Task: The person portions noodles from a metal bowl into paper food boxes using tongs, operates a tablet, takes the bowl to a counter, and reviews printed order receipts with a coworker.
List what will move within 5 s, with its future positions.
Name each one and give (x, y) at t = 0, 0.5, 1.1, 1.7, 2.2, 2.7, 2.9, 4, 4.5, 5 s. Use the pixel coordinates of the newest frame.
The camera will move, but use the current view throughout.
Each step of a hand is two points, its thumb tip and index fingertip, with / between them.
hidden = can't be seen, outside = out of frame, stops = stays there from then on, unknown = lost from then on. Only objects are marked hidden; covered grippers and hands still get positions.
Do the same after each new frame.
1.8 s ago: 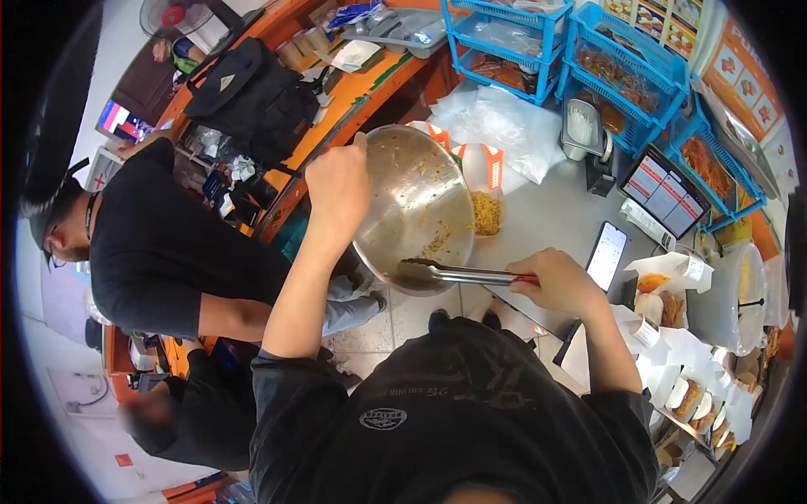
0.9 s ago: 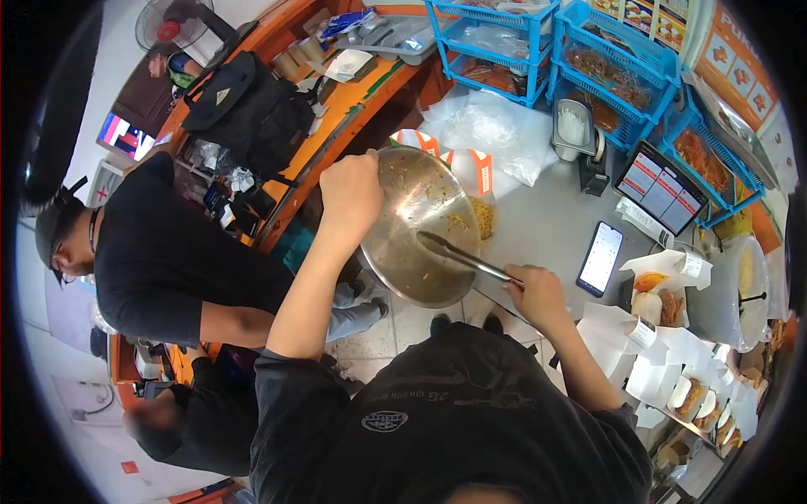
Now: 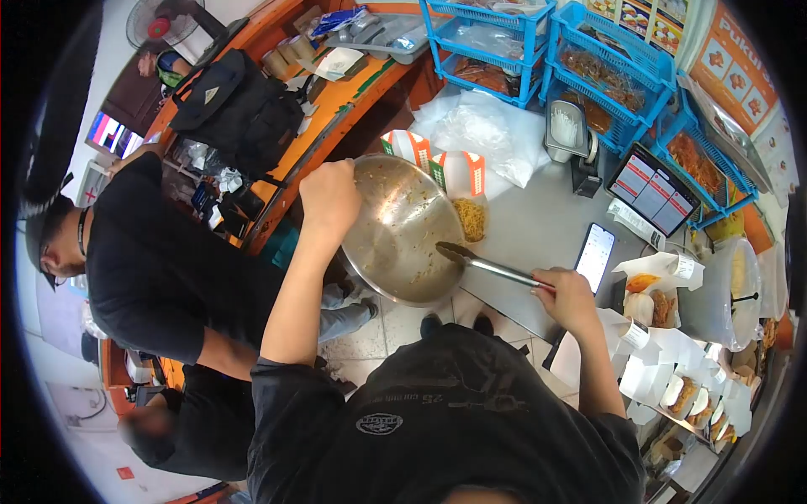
large steel mixing bowl: (401, 231) (397, 234) (409, 261) (398, 270) (368, 293) (442, 423) (462, 468) outside outside outside
red-handled metal tongs: (496, 268) (502, 222) (499, 242) (491, 230) (466, 248) (448, 443) (454, 491) outside outside outside
left hand: (343, 180)/(346, 174) (334, 188)/(338, 179) (348, 209)/(354, 198) (335, 240)/(337, 215) (307, 274)/(307, 253) (414, 400)/(422, 385) (443, 452)/(452, 442) outside outside outside
right hand: (536, 291)/(537, 279) (536, 258)/(539, 246) (528, 282)/(532, 268) (516, 273)/(522, 263) (482, 296)/(493, 293) (443, 468)/(454, 463) (442, 503)/(448, 502) outside outside outside

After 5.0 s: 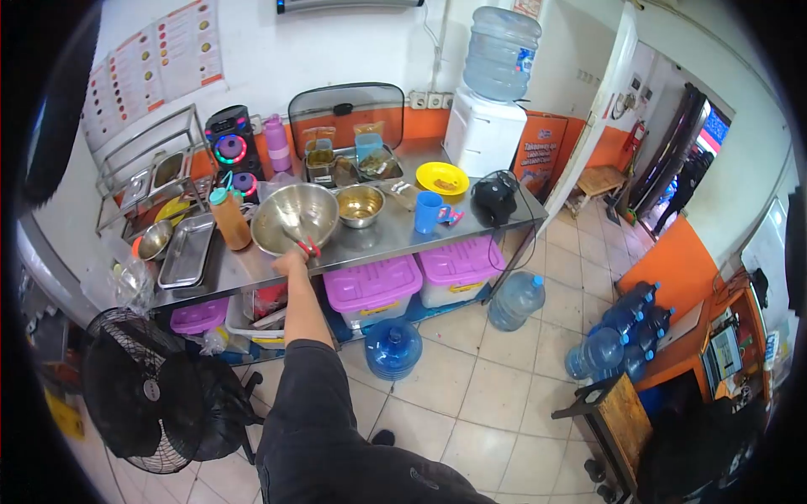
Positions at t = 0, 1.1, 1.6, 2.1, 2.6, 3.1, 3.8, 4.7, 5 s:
left hand: (290, 245)/(281, 257) outside unknown

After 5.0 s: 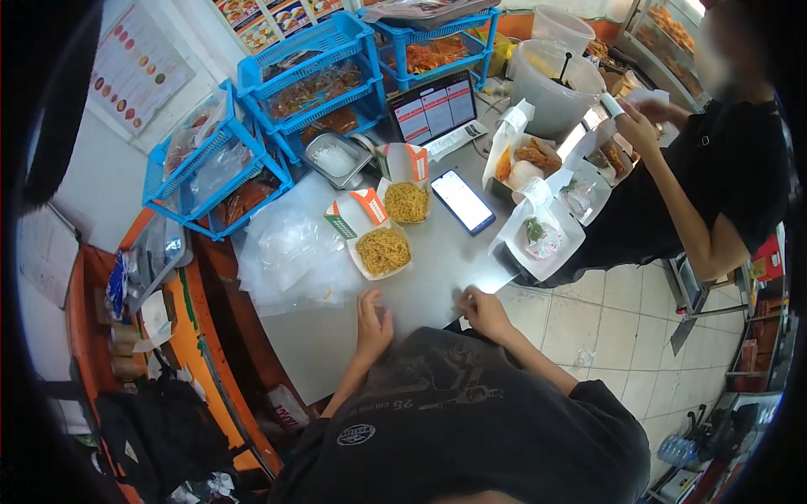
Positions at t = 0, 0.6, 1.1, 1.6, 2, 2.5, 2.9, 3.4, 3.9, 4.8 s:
printed order receipt: (537, 193) (568, 180) (427, 287) (396, 279) (380, 281) (377, 283) (379, 286) (403, 289) (457, 237) (323, 275)
left hand: (380, 297)/(378, 301) (369, 305)/(374, 313) (416, 275)/(423, 252) (362, 244)/(362, 203) (344, 250)/(330, 200) (323, 243)/(330, 197) (330, 233)/(341, 191) (373, 232)/(385, 207) (421, 192)/(430, 177) (296, 259)/(319, 257)
right hand: (461, 303)/(466, 308) (557, 181)/(567, 186) (433, 279)/(436, 275) (412, 302)/(427, 277) (405, 315)/(419, 289) (403, 316)/(418, 291) (421, 320)/(402, 292) (444, 326)/(419, 294) (526, 283)/(499, 245) (392, 239)/(376, 218)

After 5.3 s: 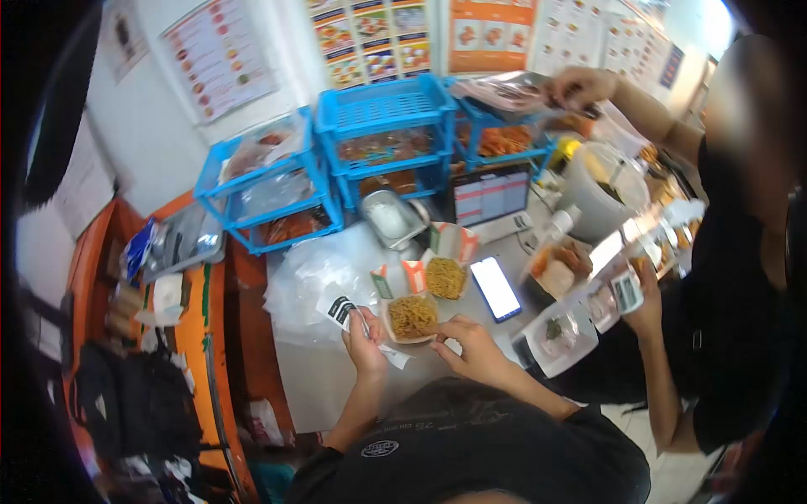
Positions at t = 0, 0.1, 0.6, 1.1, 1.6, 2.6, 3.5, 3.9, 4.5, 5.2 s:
paper box of noodles: (409, 310) (417, 310) (433, 308) stops
printed order receipt: (361, 326) (389, 330) (488, 327) (514, 330) (518, 328) (526, 311) (522, 311) (510, 311) (502, 314) (430, 308)
left hand: (348, 310)/(366, 318) (368, 309)/(385, 317) (443, 304)/(455, 317) (467, 308)/(479, 321) (468, 309)/(480, 322) (486, 272)/(538, 280) (481, 280)/(535, 284) (468, 285)/(520, 282) (458, 289)/(509, 283) (360, 294)/(406, 261)
right hand: (436, 347)/(428, 332) (452, 351)/(446, 336) (517, 363)/(515, 351) (517, 367)/(517, 350) (513, 368)/(511, 352) (552, 362)/(558, 339) unknown

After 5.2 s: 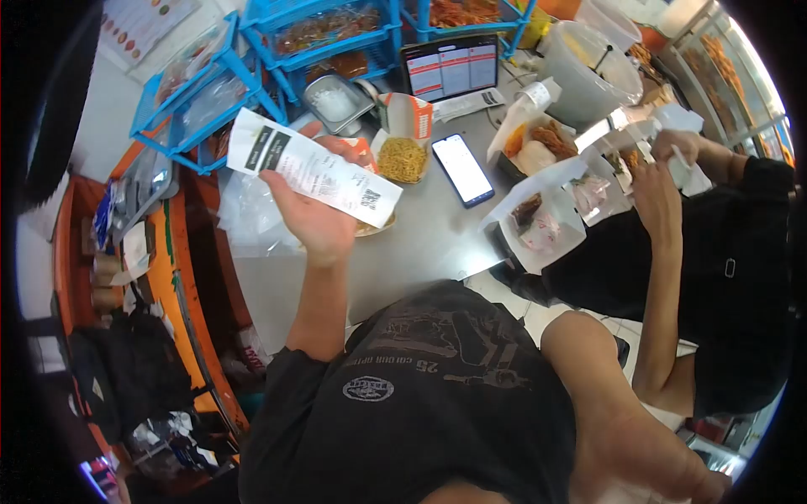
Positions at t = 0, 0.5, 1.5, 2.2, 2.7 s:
printed order receipt: (315, 170) (266, 216) (485, 144) hidden hidden
stack of printed receipts: (468, 105) (468, 105) (474, 100) (494, 110) (519, 136)
left hand: (259, 176)/(317, 128) (255, 214)/(280, 191) (465, 105)/(461, 93) (506, 136)/(498, 109) (453, 159)/(461, 136)

